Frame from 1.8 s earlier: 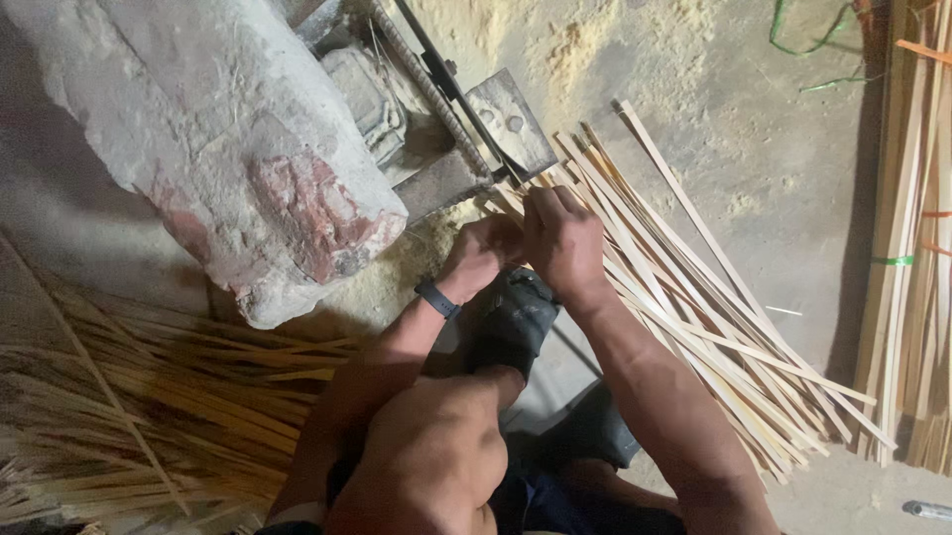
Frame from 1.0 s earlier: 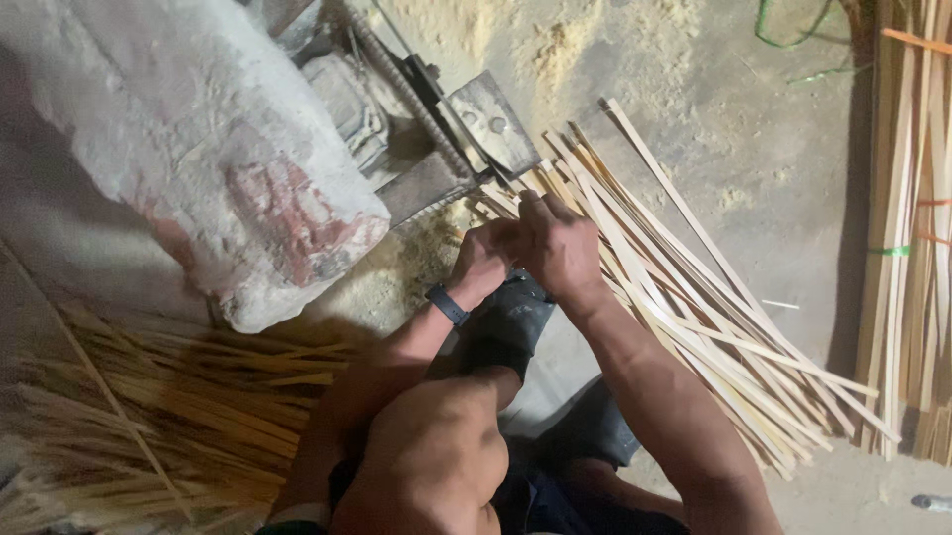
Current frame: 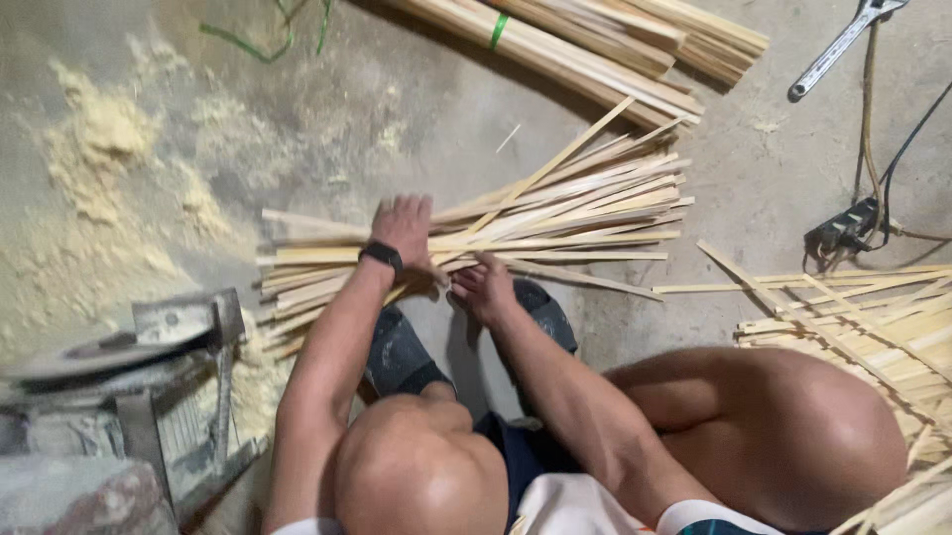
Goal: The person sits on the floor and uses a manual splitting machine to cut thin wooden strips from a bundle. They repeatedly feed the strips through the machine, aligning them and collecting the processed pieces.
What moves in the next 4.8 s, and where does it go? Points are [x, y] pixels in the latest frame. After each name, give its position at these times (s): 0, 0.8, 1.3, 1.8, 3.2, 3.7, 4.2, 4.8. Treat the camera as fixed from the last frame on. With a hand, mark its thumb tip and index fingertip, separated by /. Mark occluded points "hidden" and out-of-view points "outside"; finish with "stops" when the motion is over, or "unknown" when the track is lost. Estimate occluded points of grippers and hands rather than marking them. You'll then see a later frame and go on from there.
loose bunch of wooden strips: [483, 238] [492, 246] [488, 166] [319, 109] outside outside stops
thin wooden strip: hidden hidden [510, 231] [510, 231] [447, 243] [501, 173] hidden hidden
left hand: [443, 278]/[425, 197] [438, 271]/[437, 248] [419, 267]/[405, 203] [341, 196]/[323, 186] [426, 287]/[417, 260] [419, 179]/[425, 178] [451, 238]/[452, 207] [429, 267]/[427, 246]
right hand: [480, 253]/[464, 260] [481, 237]/[471, 236] [415, 220]/[418, 205] [243, 216]/[247, 177] [729, 38]/[754, 26] [580, 190]/[581, 168] outside [593, 21]/outside

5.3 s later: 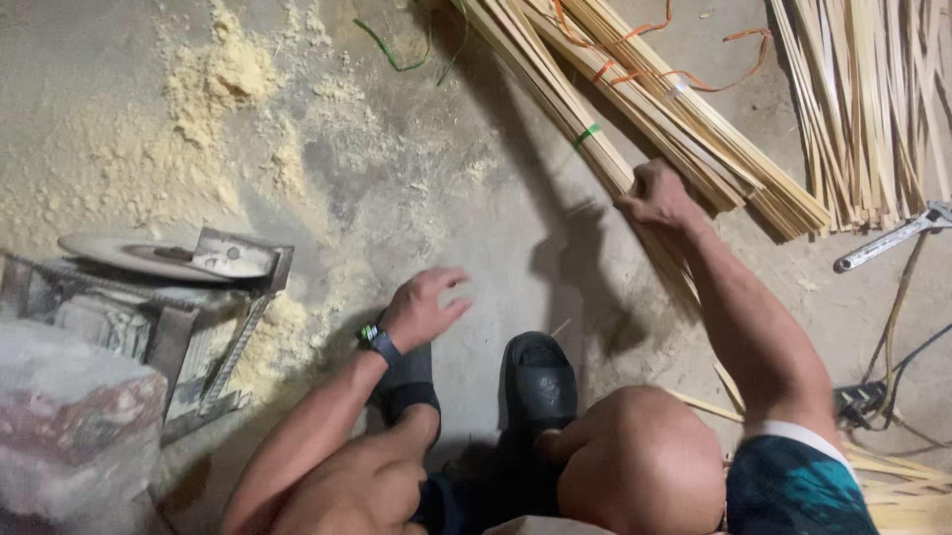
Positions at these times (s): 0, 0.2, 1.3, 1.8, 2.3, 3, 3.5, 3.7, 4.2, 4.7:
bundle of wooden strips: [573, 119] [532, 194] [410, 288] [389, 303] [386, 301] [382, 280] [385, 288] [378, 291] [376, 298] [391, 312]
green plastic tie: [586, 135] [552, 228] [502, 338] [502, 335] [488, 323] [483, 314] [502, 292] [483, 306] [481, 298] [491, 213]
left hand: [466, 304]/[465, 278] [442, 264]/[427, 219] [379, 264]/[387, 245] [359, 301]/[353, 280] [343, 273]/[345, 266] [340, 247]/[335, 235] [343, 268]/[333, 248] [335, 269]/[328, 249] [328, 276]/[326, 262] [324, 288]/[327, 277]
right hand: [617, 201]/[637, 186] [606, 309]/[589, 289] [511, 362]/[508, 348] [507, 370]/[507, 362] [489, 353]/[489, 346] [484, 322]/[484, 319] [554, 238]/[555, 232] [495, 336]/[481, 310] [473, 339]/[474, 328] [464, 349]/[453, 246]

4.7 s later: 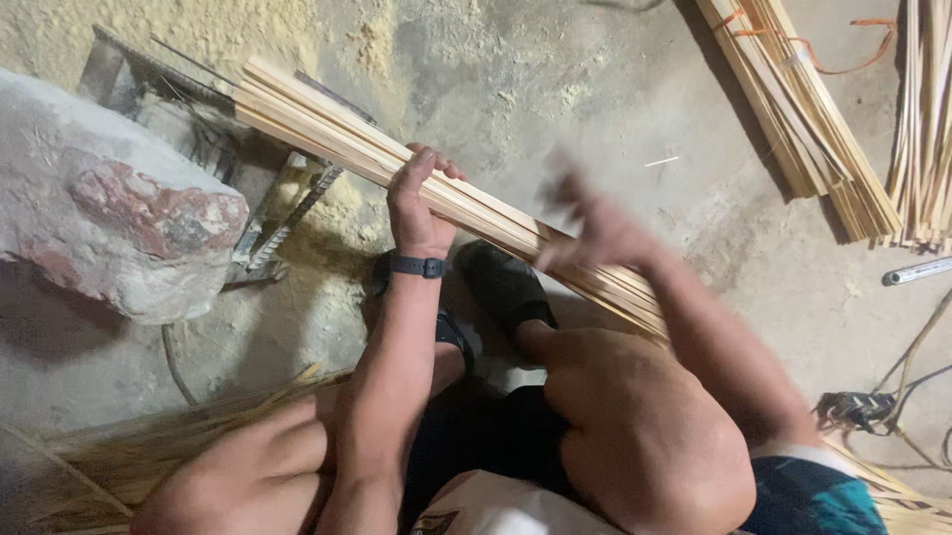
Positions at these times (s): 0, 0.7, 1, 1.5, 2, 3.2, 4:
bundle of wooden strips: [469, 208] [471, 258] [462, 247] [452, 246] [445, 242] [424, 256] [453, 251]
green plastic tie: [572, 147] outside stops
thin wooden strip: hidden [488, 212] [477, 216] [472, 191] [442, 187] [553, 163] [553, 163]
thin wooden strip: hidden hidden hidden hidden hidden [458, 213] [433, 182]
left hand: [425, 157]/[425, 149] [410, 199]/[422, 184] [398, 199]/[408, 187] [392, 203]/[407, 193] [377, 198]/[393, 197] [357, 225]/[356, 206] [383, 207]/[392, 198]
right hand: [543, 258]/[563, 148] [502, 261]/[506, 221] [465, 218]/[469, 209] [460, 190]/[450, 177] [427, 185]/[417, 172] [438, 215]/[441, 193] [379, 166]/[371, 157]

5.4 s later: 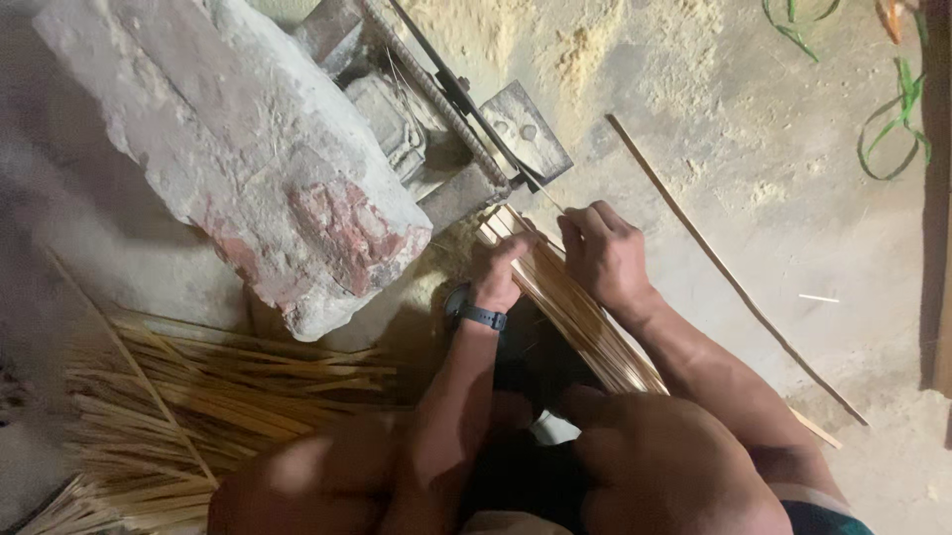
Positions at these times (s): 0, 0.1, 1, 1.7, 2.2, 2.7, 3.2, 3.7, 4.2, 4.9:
thin wooden strip: [602, 245] [597, 245] [704, 312] [704, 312] [704, 312] [704, 312] [704, 312] [704, 312] hidden hidden
thin wooden strip: hidden hidden hidden [599, 278] [600, 243] [605, 252] [598, 255] [597, 244] hidden hidden
left hand: [521, 238]/[531, 230] [518, 239]/[530, 229] [532, 235]/[537, 225] [541, 228]/[545, 221] [531, 233]/[528, 213] [538, 239]/[539, 233] [535, 239]/[540, 231] [532, 233]/[539, 224] [532, 237]/[540, 231] [543, 236]/[541, 226]
right hand: [566, 220]/[568, 219] [556, 212]/[559, 213] [580, 232]/[577, 229] [598, 272]/[590, 251] [586, 230]/[583, 228] [588, 245]/[590, 227] [590, 247]/[584, 235] [578, 224]/[568, 212] [583, 236]/[579, 226] [584, 274]/[580, 262]

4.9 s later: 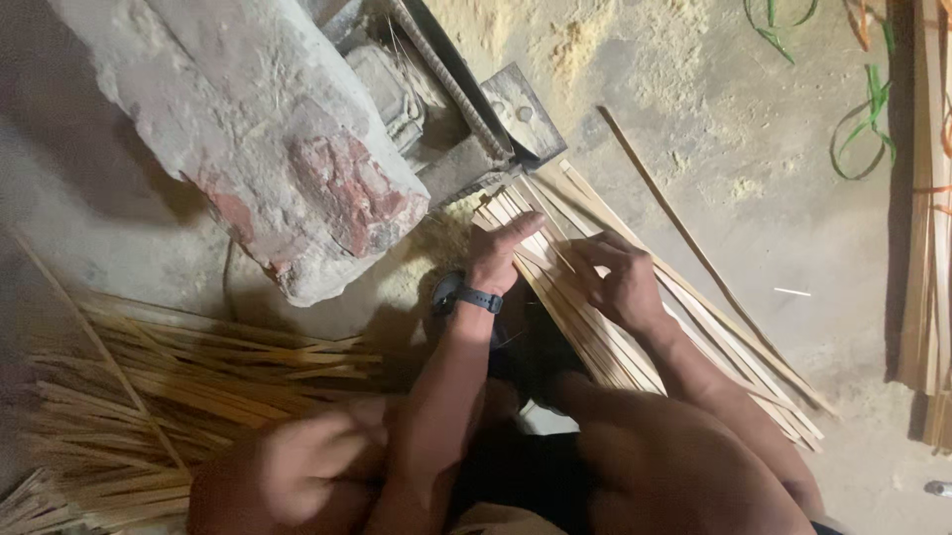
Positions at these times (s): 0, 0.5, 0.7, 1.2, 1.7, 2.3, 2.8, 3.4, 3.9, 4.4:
left hand: [535, 222]/[532, 214] [525, 221]/[523, 207] [527, 221]/[528, 212] [525, 219]/[522, 205] [519, 222]/[524, 213] [526, 223]/[528, 214] [516, 231]/[524, 222] [537, 220]/[536, 207] [523, 219]/[533, 211] [524, 225]/[532, 218]
right hand: [575, 257]/[572, 244] [546, 190]/[545, 186] [581, 218]/[574, 208] [572, 211]/[568, 200] [542, 189]/[538, 187] [582, 281]/[570, 267] [568, 212]/[563, 203] [573, 248]/[570, 233] [565, 199]/[554, 194] [572, 216]/[566, 209]

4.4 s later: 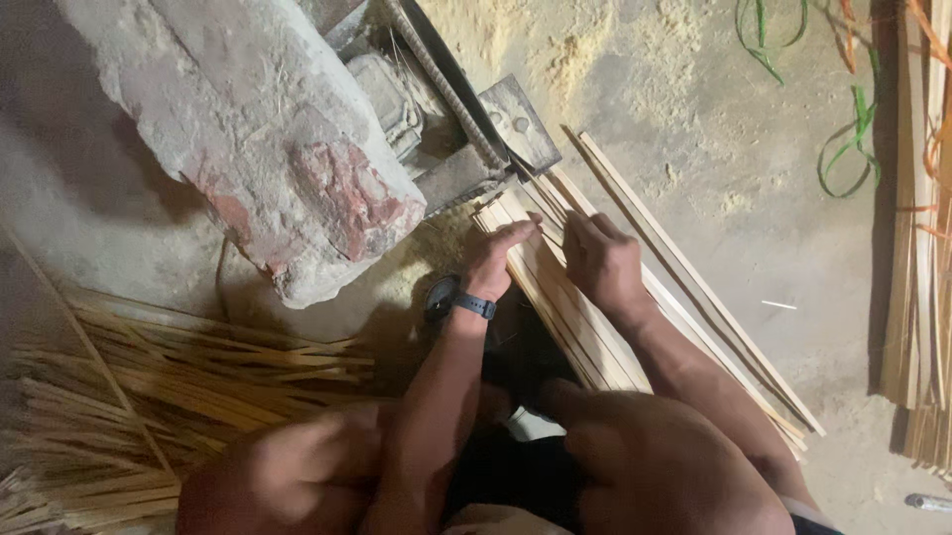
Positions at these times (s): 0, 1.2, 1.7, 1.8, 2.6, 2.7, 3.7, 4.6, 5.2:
left hand: [523, 232]/[531, 225] [520, 224]/[530, 216] [526, 231]/[529, 224] [522, 231]/[525, 222] [534, 225]/[537, 223] [530, 226]/[543, 219] [544, 228]/[547, 227] [527, 229]/[539, 223] [523, 224]/[533, 214]
right hand: [570, 225]/[565, 218] [551, 204]/[548, 205] [560, 210]/[560, 216] [536, 205]/[551, 211] [574, 256]/[571, 242] [568, 254]/[569, 241] [572, 259]/[577, 261] [579, 266]/[576, 246] [580, 235]/[570, 233]

